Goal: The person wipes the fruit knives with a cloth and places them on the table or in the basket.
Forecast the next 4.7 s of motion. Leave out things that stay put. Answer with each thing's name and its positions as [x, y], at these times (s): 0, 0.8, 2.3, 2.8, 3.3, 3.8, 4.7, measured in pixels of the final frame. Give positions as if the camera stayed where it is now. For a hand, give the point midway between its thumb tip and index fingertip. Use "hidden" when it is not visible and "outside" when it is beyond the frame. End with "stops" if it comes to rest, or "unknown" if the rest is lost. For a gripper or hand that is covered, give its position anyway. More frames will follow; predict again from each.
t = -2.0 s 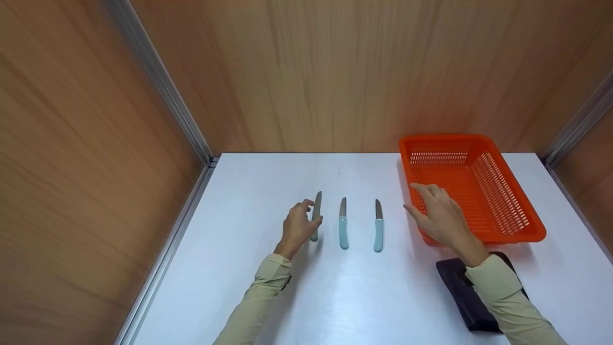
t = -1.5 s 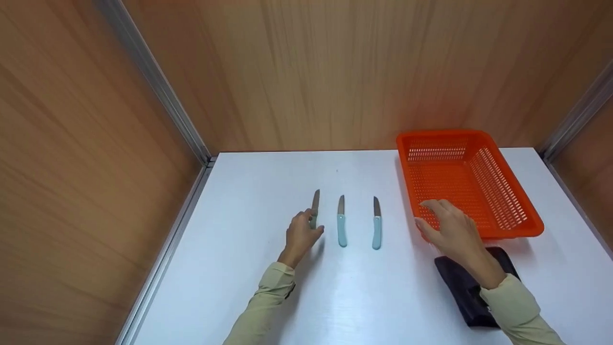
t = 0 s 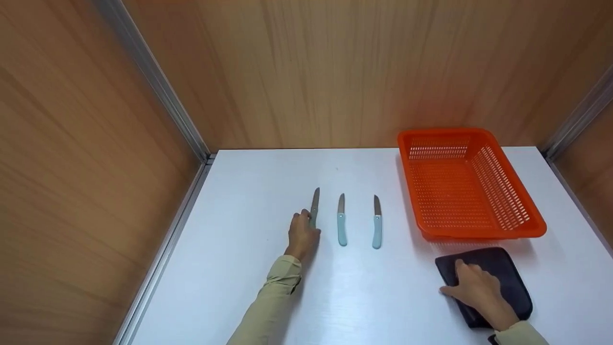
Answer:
green-handled fruit knife: [313, 214] [313, 213] [312, 217] [310, 217] [309, 217] [313, 219] [329, 227]
dark gray cloth: [487, 282] [487, 282] [487, 281] [489, 281] [488, 281] [479, 277] [452, 274]
left hand: [310, 222] [309, 226] [297, 227] [295, 223] [291, 222] [294, 224] [306, 234]
right hand: [445, 282] [451, 283] [463, 292] [465, 288] [468, 285] [468, 276] [469, 263]

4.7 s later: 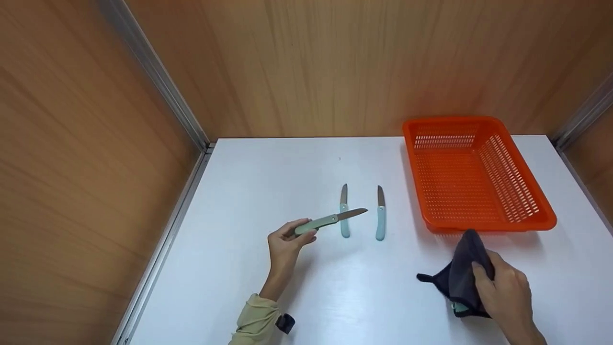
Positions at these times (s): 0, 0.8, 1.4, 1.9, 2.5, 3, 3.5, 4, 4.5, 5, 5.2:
green-handled fruit knife: [331, 219] [348, 237] [359, 245] [364, 251] [362, 255] [366, 256] stops
dark gray cloth: [466, 277] [450, 268] [442, 264] [419, 268] [409, 256] [412, 265] [421, 278] [435, 276] [415, 276] [413, 262] [414, 261]
left hand: [308, 226] [321, 243] [329, 252] [335, 256] [336, 260] [335, 262] [336, 260] [337, 262] stops
right hand: [475, 257] [457, 243] [445, 239] [415, 243] [384, 263] [399, 264] [418, 256] [439, 246] [413, 254] [387, 265] [390, 266]

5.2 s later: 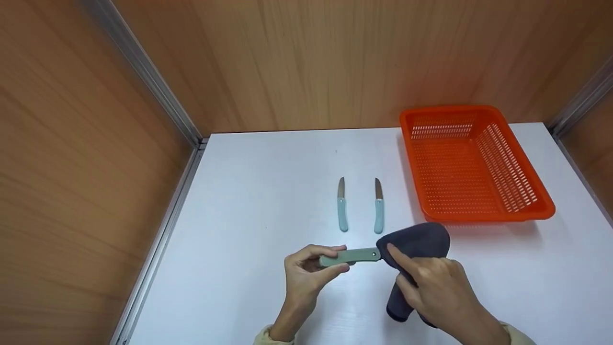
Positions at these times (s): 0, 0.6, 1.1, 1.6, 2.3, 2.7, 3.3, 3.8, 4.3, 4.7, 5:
dark gray cloth: [414, 257] [416, 266] [420, 270] [422, 273] [432, 273] [415, 274] [410, 258] [411, 266] [415, 272] [420, 276] [424, 274]
right hand: [390, 262] [403, 257] [410, 256] [417, 253] [433, 248] [413, 254] [387, 265] [397, 262] [405, 259] [414, 257] [421, 254]

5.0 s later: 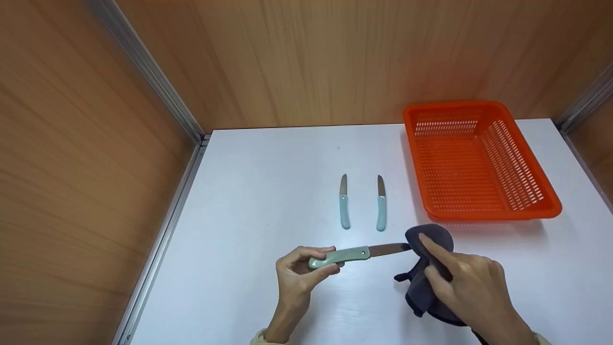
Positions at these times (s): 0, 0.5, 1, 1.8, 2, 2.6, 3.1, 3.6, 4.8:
dark gray cloth: [426, 273] [421, 270] [409, 267] [410, 271] [414, 273] [424, 280] [427, 287] [425, 288] [432, 269]
left hand: [328, 262] [333, 262] [337, 263] [332, 265] [330, 265] [322, 258] [319, 252] [320, 249] [334, 260]
right hand: [423, 253] [418, 253] [396, 258] [398, 264] [403, 261] [415, 263] [419, 267] [416, 268] [429, 244]

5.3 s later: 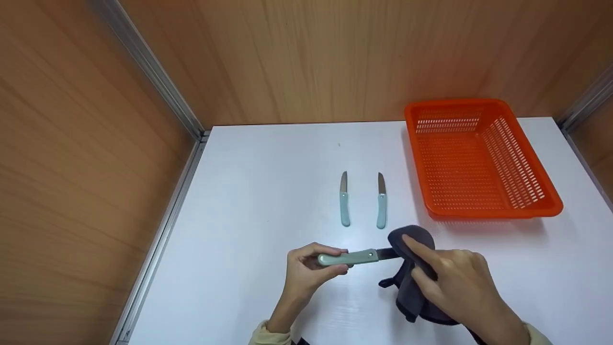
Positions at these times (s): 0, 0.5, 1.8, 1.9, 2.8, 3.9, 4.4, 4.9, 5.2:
dark gray cloth: [413, 272] [410, 258] [419, 273] [420, 273] [415, 270] [412, 266] [415, 271] [419, 269] [423, 267]
right hand: [408, 252] [388, 263] [412, 255] [414, 254] [409, 253] [398, 263] [405, 259] [414, 251] [420, 247]

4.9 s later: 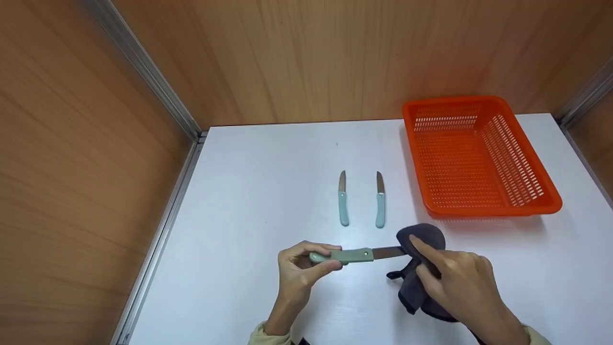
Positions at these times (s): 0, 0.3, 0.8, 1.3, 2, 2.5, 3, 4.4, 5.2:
dark gray cloth: [419, 269] [422, 267] [425, 263] [412, 265] [411, 255] [411, 263] [413, 266] [406, 264] [406, 255]
right hand: [413, 251] [419, 247] [423, 245] [408, 252] [394, 259] [398, 256] [408, 250] [400, 254] [391, 256]

